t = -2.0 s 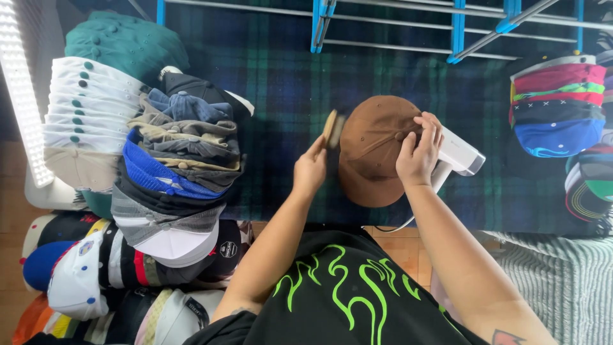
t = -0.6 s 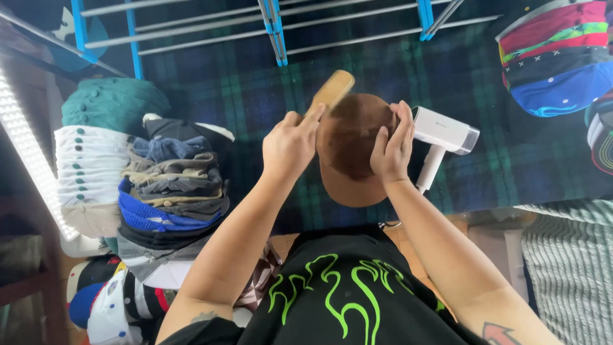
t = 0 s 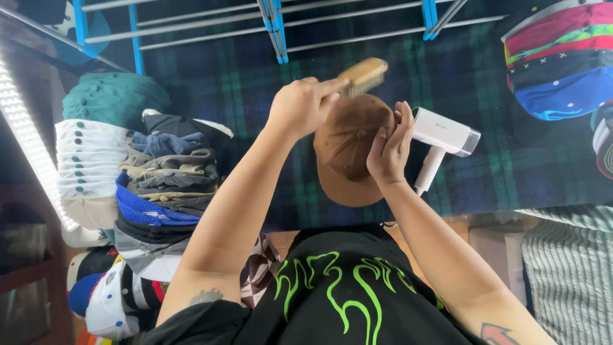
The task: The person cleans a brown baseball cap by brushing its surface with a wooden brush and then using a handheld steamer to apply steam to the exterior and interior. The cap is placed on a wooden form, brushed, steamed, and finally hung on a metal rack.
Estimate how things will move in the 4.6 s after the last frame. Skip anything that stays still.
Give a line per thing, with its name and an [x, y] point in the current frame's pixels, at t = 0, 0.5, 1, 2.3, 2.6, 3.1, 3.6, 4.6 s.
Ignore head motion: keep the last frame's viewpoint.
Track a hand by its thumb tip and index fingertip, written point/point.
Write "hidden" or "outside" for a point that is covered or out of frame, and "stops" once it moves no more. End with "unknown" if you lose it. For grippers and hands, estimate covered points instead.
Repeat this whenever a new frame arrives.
wooden brush: [356, 80] [360, 70] [330, 79] [305, 152] [304, 145] [306, 125] [310, 177] [326, 193]
left hand: [335, 97]/[345, 85] [334, 79]/[341, 80] [313, 90]/[325, 80] [308, 181]/[299, 163] [306, 170]/[299, 155] [309, 158]/[299, 141] [325, 203]/[313, 191] [349, 216]/[330, 205]
right hand: [386, 131]/[405, 106] [385, 128]/[398, 110] [384, 128]/[375, 111] [386, 126]/[376, 111] [384, 125]/[377, 111] [374, 137]/[376, 110] [372, 141]/[376, 109] [373, 143]/[376, 109]

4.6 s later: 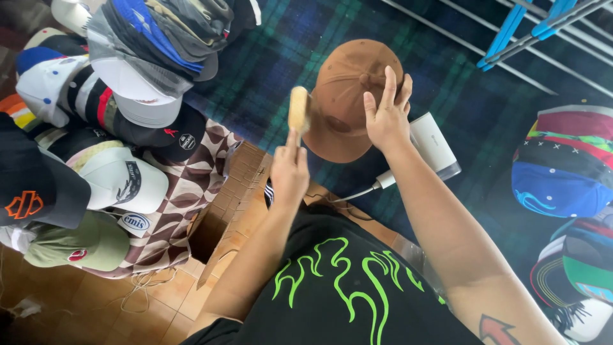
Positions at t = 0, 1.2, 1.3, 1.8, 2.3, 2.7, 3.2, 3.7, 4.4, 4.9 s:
wooden brush: [298, 117] [271, 108] [295, 111] [283, 118] [334, 170] [343, 159] [371, 149] [376, 145] [295, 142] [294, 131]
left hand: [303, 150]/[294, 130] [281, 139]/[268, 122] [299, 144]/[291, 125] [288, 149]/[279, 130] [317, 195]/[322, 178] [324, 186]/[330, 169] [350, 173]/[359, 153] [349, 166]/[368, 147] [279, 171]/[287, 154] [290, 163]/[288, 143]
right hand: [366, 96]/[390, 68] [368, 96]/[391, 70] [367, 93]/[389, 67] [367, 94]/[370, 70] [367, 93]/[371, 70] [367, 96]/[371, 72] [379, 96]/[375, 72] stops

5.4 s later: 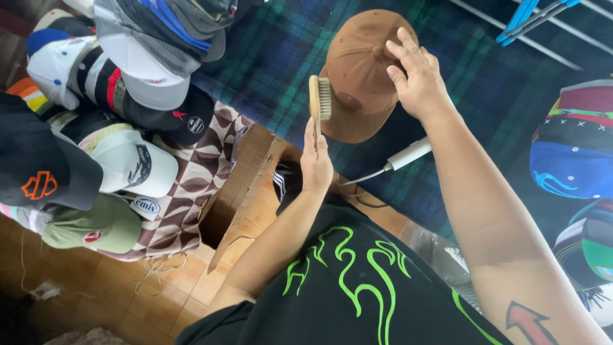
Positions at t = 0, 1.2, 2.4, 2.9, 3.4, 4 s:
wooden brush: [318, 105] [365, 80] [419, 124] [389, 124] [399, 112] [418, 100]
left hand: [319, 137]/[311, 119] [350, 123]/[349, 91] [363, 51]/[380, 35] [381, 58]/[398, 41] stops
right hand: [393, 69]/[389, 43] [389, 116]/[403, 89] [399, 142]/[421, 128] [370, 136]/[392, 131] [388, 128]/[402, 122] [408, 126]/[418, 112]

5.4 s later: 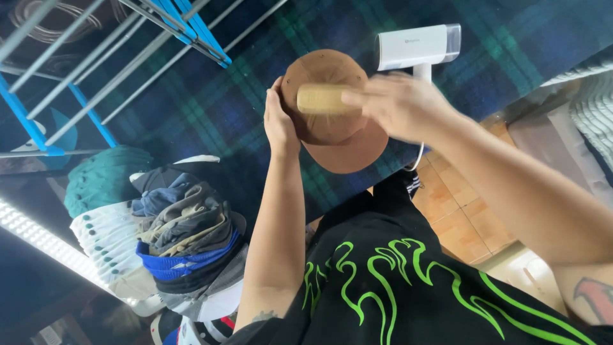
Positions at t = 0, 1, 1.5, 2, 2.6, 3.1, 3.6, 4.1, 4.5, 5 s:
wooden brush: [331, 99] [367, 52] [384, 142] [364, 178] [382, 133] [371, 140] [378, 126] [401, 134] [365, 174] [481, 94]
left hand: [268, 92]/[280, 78] [294, 100]/[291, 81] [333, 87]/[316, 62] [332, 87]/[317, 62] [332, 88]/[316, 63] stops
right hand: [360, 103]/[347, 100] [397, 63]/[386, 49] [401, 163]/[397, 147] [380, 195]/[373, 183] [389, 155]/[397, 138] [392, 132]/[389, 128] [395, 134]/[392, 118] [407, 162]/[410, 150] [380, 195]/[379, 185] [476, 132]/[483, 108]

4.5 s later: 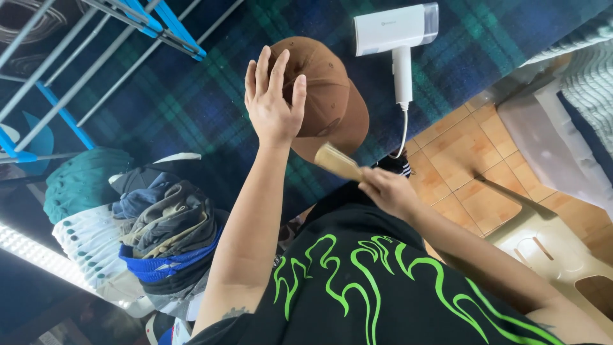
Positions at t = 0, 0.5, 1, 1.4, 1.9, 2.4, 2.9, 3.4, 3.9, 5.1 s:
wooden brush: [343, 166] [458, 77] [441, 49] stops
white handheld steamer: [397, 33] [397, 33] [397, 33] [396, 27] [392, 0] [384, 30] [379, 47] outside outside outside
left hand: [301, 79]/[286, 54] [300, 81]/[283, 57] [299, 76]/[284, 52] [309, 76]/[284, 52] [307, 69]/[286, 50] [304, 72]/[285, 54] [309, 84]/[282, 57] [298, 75]/[276, 55] [281, 74]/[269, 55] [273, 79]/[258, 65]
right hand: [362, 185]/[361, 175] [457, 117]/[463, 91] [442, 73]/[446, 57] [383, 77]/[407, 66] [397, 53]/[398, 42] [400, 74]/[402, 62] [400, 82]/[409, 78] [389, 41]/[387, 3] outside outside

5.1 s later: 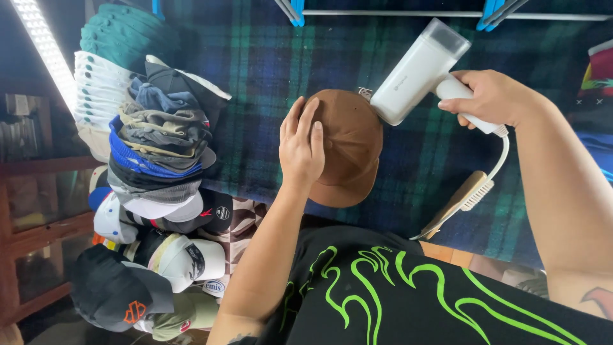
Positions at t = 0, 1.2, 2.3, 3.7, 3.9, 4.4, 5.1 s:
white handheld steamer: [421, 74] [348, 83] [257, 106] [289, 47] [286, 59] [274, 79] [260, 118]
left hand: [315, 124]/[316, 101] [303, 140]/[289, 119] [266, 135]/[261, 120] [271, 69]/[284, 67] [272, 75]/[280, 74] [262, 95]/[271, 96] [258, 135]/[261, 137]
right hand: [443, 104]/[443, 91] [381, 131]/[376, 81] [323, 155]/[326, 122] [313, 134]/[348, 104] [312, 136]/[347, 105] [313, 134]/[345, 104] [287, 129]/[291, 112]

